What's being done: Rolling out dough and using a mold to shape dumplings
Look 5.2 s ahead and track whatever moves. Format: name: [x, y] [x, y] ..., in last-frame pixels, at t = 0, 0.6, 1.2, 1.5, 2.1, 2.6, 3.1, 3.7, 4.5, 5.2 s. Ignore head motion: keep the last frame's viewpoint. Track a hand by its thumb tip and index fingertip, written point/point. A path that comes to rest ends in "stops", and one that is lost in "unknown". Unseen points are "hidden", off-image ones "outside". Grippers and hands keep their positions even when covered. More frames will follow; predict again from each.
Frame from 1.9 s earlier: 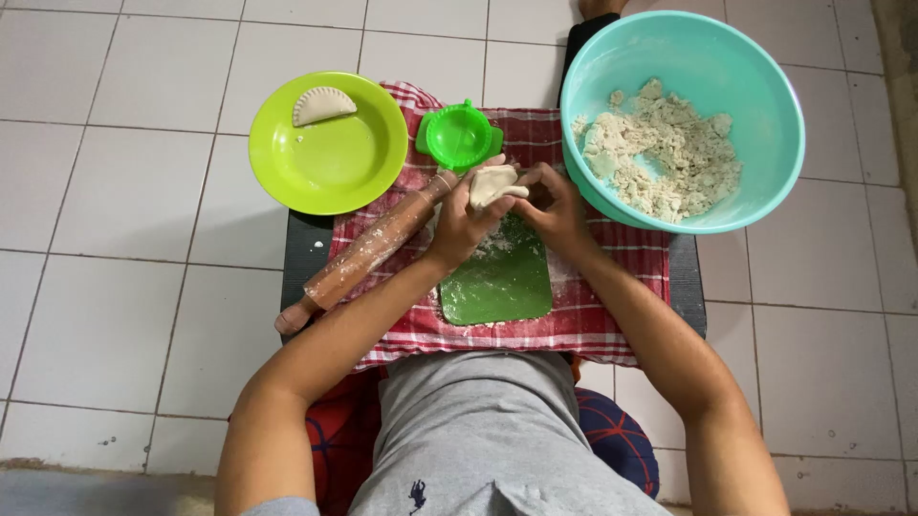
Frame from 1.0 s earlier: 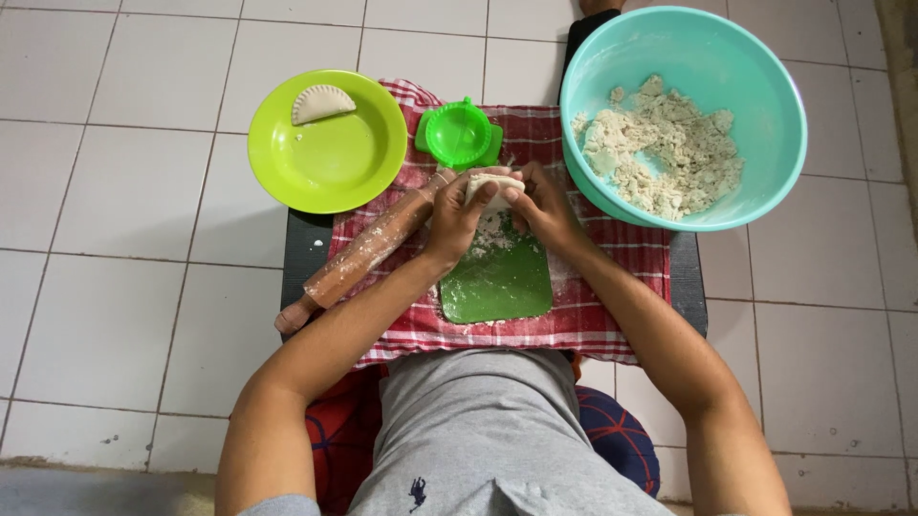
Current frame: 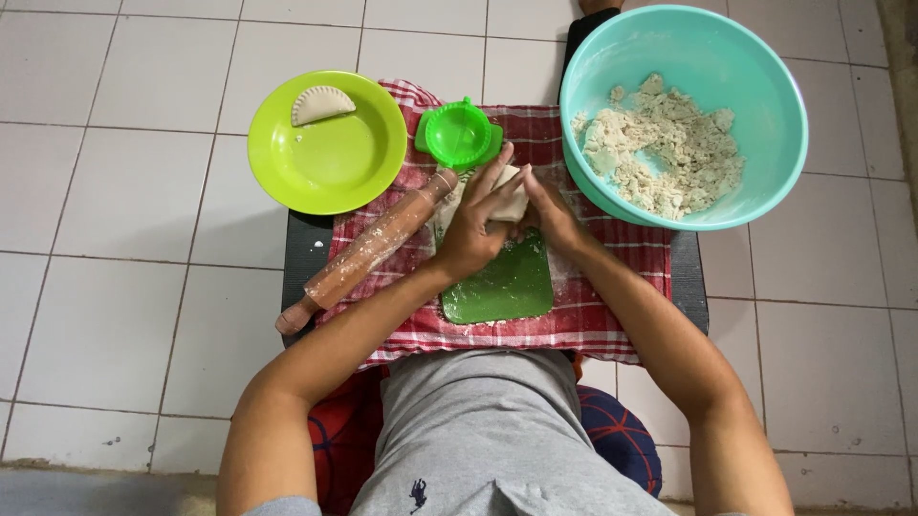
left hand: [506, 211]/[529, 169] [487, 190]/[501, 154] [500, 186]/[523, 199] [495, 187]/[516, 203] [507, 186]/[523, 198] [511, 200]/[520, 208] [498, 187]/[520, 173] [514, 194]/[514, 203] [495, 181]/[505, 202] [491, 193]/[515, 156]
right hand: [529, 176]/[503, 196] [542, 164]/[498, 198] [497, 209]/[494, 212] [510, 195]/[499, 205] [502, 191]/[495, 212] [509, 185]/[498, 208] [501, 199]/[488, 209] [509, 187]/[495, 198] [492, 201]/[485, 195] [494, 216]/[494, 225]

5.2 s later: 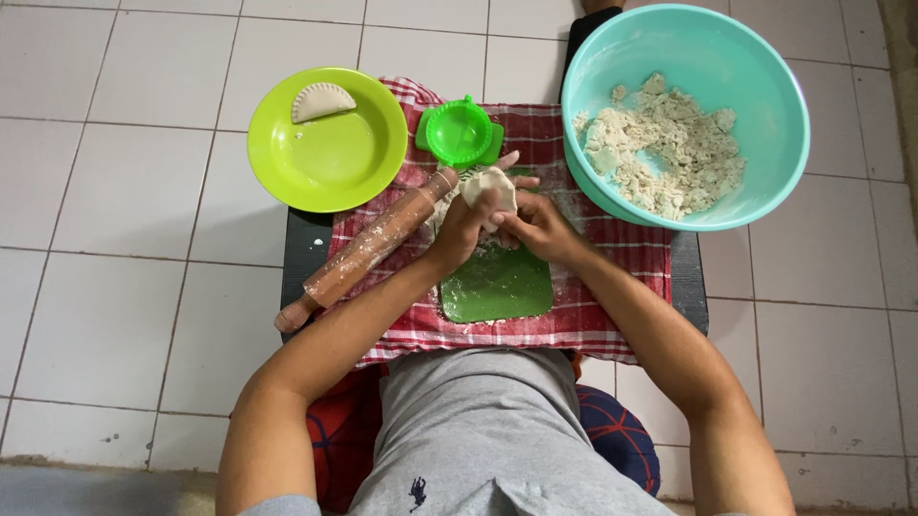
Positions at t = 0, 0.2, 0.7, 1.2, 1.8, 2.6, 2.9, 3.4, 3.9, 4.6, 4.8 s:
left hand: [491, 192]/[515, 155] [500, 197]/[500, 228] [515, 181]/[520, 193] [493, 171]/[513, 164] [510, 183]/[515, 175] [490, 164]/[511, 165] [471, 160]/[503, 154] [462, 171]/[487, 155] [522, 206]/[533, 174] [494, 175]/[522, 177] [506, 190]/[519, 170]
right hand: [494, 215]/[494, 224] [498, 207]/[498, 217] [493, 213]/[496, 219] [492, 227]/[489, 232] [492, 213]/[496, 238] [495, 204]/[493, 224] [502, 194]/[489, 213] [504, 202]/[507, 201] [501, 192]/[508, 217] [513, 183]/[499, 214] [511, 193]/[499, 203]

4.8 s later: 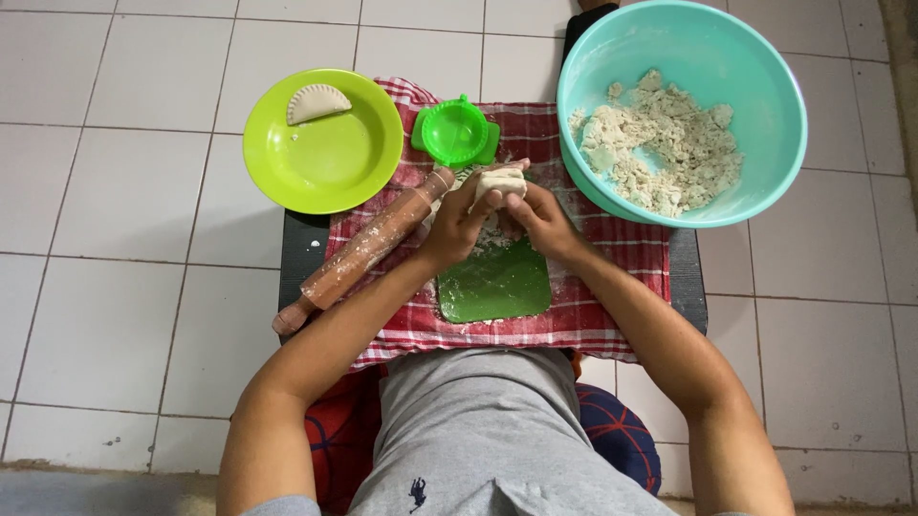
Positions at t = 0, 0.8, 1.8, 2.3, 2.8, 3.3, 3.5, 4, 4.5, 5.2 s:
small piece of white dough: [501, 185] [495, 216] [521, 221] [528, 215] [533, 222] [485, 210] [464, 205] [492, 198] [532, 224] hidden
left hand: [502, 190]/[515, 170] [502, 199]/[528, 179] [483, 181]/[508, 155] [477, 176]/[502, 151] [479, 179]/[504, 156] [516, 210]/[521, 197] [429, 159]/[477, 188] [493, 188]/[508, 173] [524, 266]/[525, 197] [507, 212]/[501, 214]
right hand: [508, 193]/[496, 203] [491, 220]/[474, 214] [515, 182]/[519, 222] [532, 165]/[498, 186] [534, 160]/[516, 211] [568, 164]/[483, 195] [556, 160]/[477, 185] [524, 177]/[476, 169] [534, 168]/[534, 211] [549, 177]/[470, 222]

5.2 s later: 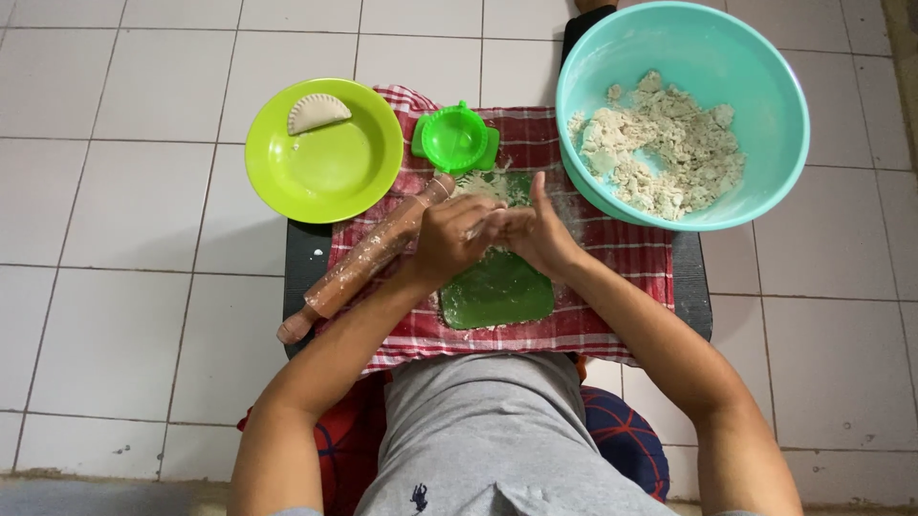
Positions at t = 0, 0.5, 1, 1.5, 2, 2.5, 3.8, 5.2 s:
small piece of white dough: hidden hidden hidden hidden [483, 220] [488, 214] [512, 210] [506, 210]
left hand: [503, 219]/[498, 221] [511, 227]/[501, 234] [542, 292]/[547, 211] [547, 275]/[548, 208] [484, 213]/[487, 227] [484, 208]/[498, 206] [492, 239]/[480, 152] [512, 222]/[508, 174]
right hand: [544, 183]/[468, 229] [532, 176]/[489, 187] [543, 183]/[521, 173] [550, 166]/[509, 195] [533, 173]/[480, 224] [517, 186]/[475, 198] [486, 217]/[491, 200] [539, 175]/[490, 186]

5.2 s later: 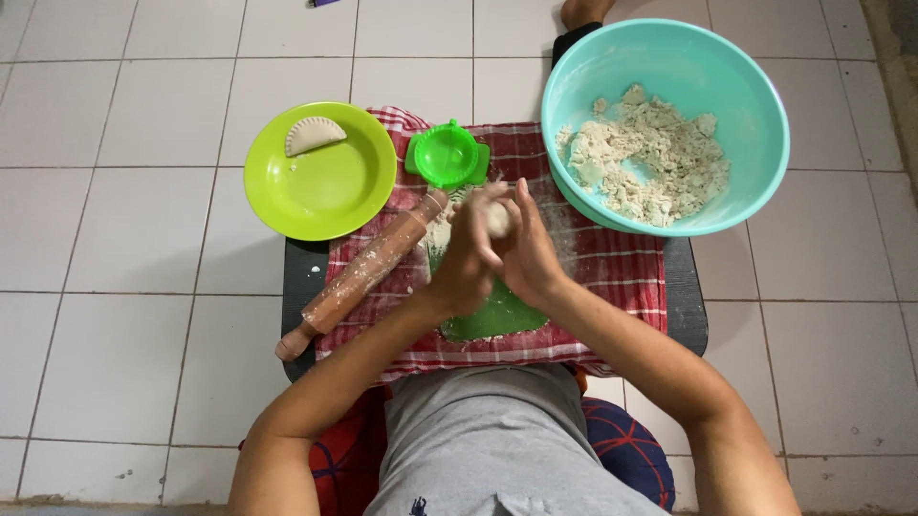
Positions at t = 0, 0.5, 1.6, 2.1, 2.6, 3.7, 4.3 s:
small piece of white dough: [496, 219] [510, 244] [485, 248] [482, 246] [488, 250] [490, 252] [481, 241]
left hand: [502, 230]/[496, 184] [389, 252]/[346, 191] [511, 269]/[512, 217] [499, 250]/[500, 230] [482, 246]/[506, 218] [509, 273]/[510, 234] [493, 254]/[499, 214]
right hand: [527, 184]/[480, 196] [470, 258]/[483, 246] [491, 232]/[478, 244] [514, 216]/[468, 229] [501, 226]/[475, 245] [485, 240]/[484, 265] [496, 231]/[481, 244]

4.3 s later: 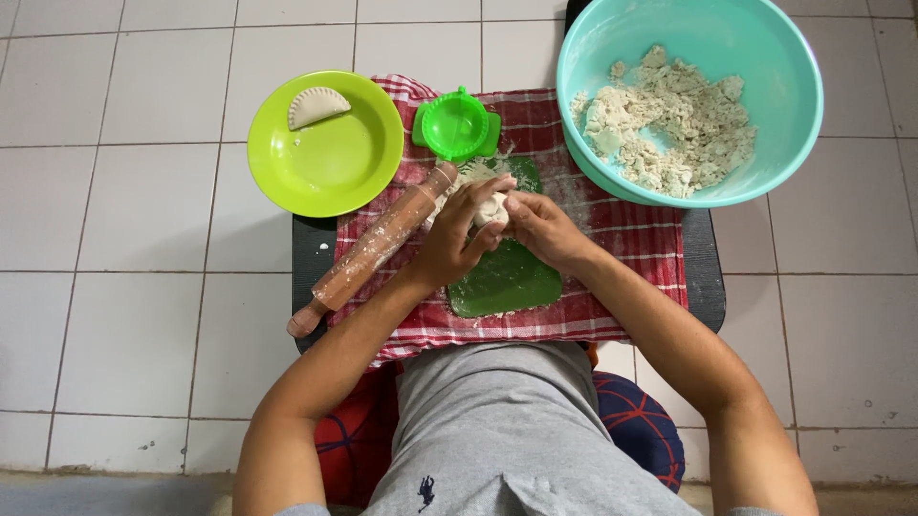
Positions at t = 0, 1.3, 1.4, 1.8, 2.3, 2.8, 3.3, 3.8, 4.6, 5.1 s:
small piece of white dough: [492, 211] [486, 219] [487, 220] [490, 215] [497, 214] [454, 182] [439, 174] [437, 174] [442, 190] [450, 179]
left hand: [504, 224]/[511, 182] [493, 211]/[516, 190] [486, 210]/[510, 197] [471, 212]/[514, 179] [509, 227]/[513, 184] [450, 179]/[470, 161] [426, 167]/[450, 142] [435, 174]/[445, 153] [451, 179]/[469, 170] [449, 180]/[455, 144]
right hand: [508, 201]/[491, 215] [498, 206]/[486, 224] [500, 202]/[483, 224] [481, 219]/[476, 223] [522, 179]/[485, 204] [519, 187]/[504, 187] [485, 193]/[484, 181] [493, 243]/[482, 232] [494, 306]/[486, 241] [482, 324]/[466, 261]

